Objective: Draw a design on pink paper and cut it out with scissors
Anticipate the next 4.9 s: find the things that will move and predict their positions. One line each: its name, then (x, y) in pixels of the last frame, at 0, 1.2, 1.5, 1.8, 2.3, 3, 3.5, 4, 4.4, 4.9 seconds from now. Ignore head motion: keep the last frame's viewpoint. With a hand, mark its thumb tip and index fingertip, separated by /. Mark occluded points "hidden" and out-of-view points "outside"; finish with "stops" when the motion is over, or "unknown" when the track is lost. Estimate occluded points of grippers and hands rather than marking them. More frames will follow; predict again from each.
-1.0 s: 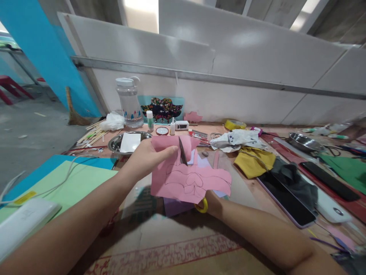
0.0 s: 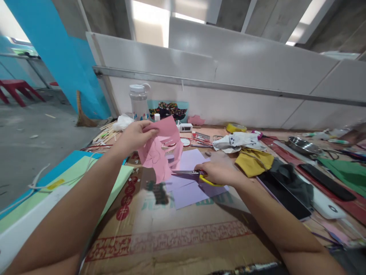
pink paper with drawn design: (161, 145) (183, 140) (172, 125) (167, 124) (171, 132) stops
scissors with red and yellow handles: (197, 174) (219, 145) (210, 152) (199, 160) stops
left hand: (157, 130)/(154, 134) (173, 139)/(169, 143) (161, 126)/(156, 132) (158, 125)/(154, 132) (163, 131)/(159, 136) stops
right hand: (204, 176)/(198, 174) (213, 146)/(210, 145) unknown

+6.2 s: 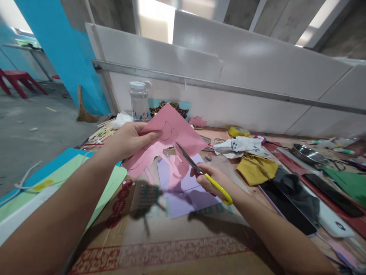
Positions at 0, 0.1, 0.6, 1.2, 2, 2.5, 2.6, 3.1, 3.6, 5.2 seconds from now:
pink paper with drawn design: (166, 139) (165, 139) (165, 140) (164, 141) (169, 146) (169, 145) (169, 145) (169, 145) (169, 145) (166, 146)
scissors with red and yellow handles: (198, 170) (198, 170) (198, 171) (197, 171) (196, 171) (197, 171) (197, 171) (196, 171) (197, 170) (194, 188)
left hand: (161, 136)/(155, 140) (161, 136)/(156, 140) (160, 136)/(155, 142) (160, 136)/(153, 143) (165, 140)/(162, 145) (165, 141)/(163, 145) (165, 141)/(163, 145) (166, 141)/(163, 145) (166, 141)/(163, 145) (163, 142)/(160, 144)

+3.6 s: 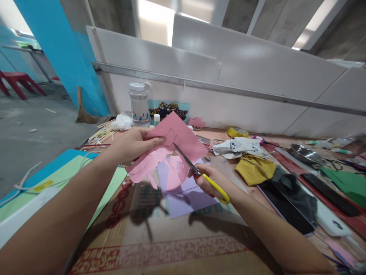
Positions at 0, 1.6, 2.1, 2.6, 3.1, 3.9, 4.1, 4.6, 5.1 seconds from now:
pink paper with drawn design: (168, 145) (165, 147) (166, 147) (170, 149) (170, 150) (174, 149) (171, 146) (171, 147) (176, 154)
scissors with red and yellow handles: (196, 170) (193, 188) (193, 188) (193, 188) (196, 191) (203, 169) (197, 165) (194, 167) (196, 170)
left hand: (166, 141)/(163, 146) (162, 142)/(159, 144) (162, 142)/(159, 145) (166, 148)/(163, 147) (168, 149)/(164, 148) (175, 144)/(170, 144) (173, 140)/(168, 141) (173, 141)/(166, 142) unknown

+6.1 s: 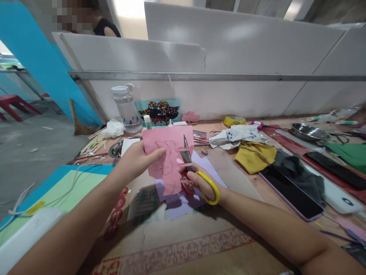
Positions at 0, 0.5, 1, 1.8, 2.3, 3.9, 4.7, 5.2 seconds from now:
pink paper with drawn design: (169, 160) (170, 163) (173, 165) (176, 166) (164, 167) (155, 175) stops
scissors with red and yellow handles: (189, 167) (189, 168) (188, 168) (189, 168) (187, 173) (184, 178) stops
left hand: (165, 149)/(162, 155) (170, 152)/(164, 156) (173, 151)/(167, 158) (177, 153)/(172, 158) (166, 152)/(165, 156) (159, 152)/(165, 154) (158, 155)/(165, 155) (159, 156)/(166, 156)
right hand: (187, 172)/(182, 173) (184, 173)/(184, 175) (182, 175)/(185, 177) (181, 178)/(184, 175) (180, 181)/(178, 180) (177, 190)/(176, 185) stops

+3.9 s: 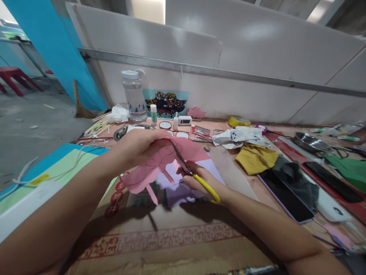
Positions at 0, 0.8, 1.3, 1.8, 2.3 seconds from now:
pink paper with drawn design: (160, 162) (160, 163) (160, 164) (159, 164) (173, 155)

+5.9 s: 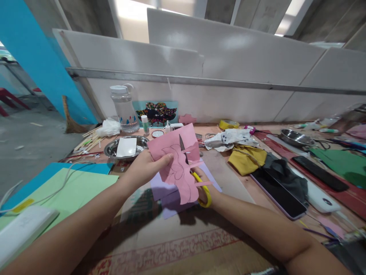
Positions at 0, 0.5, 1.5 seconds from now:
pink paper with drawn design: (178, 162) (175, 162) (166, 161)
left hand: (173, 155)/(170, 165) (173, 153)/(164, 166) (168, 150)/(158, 161)

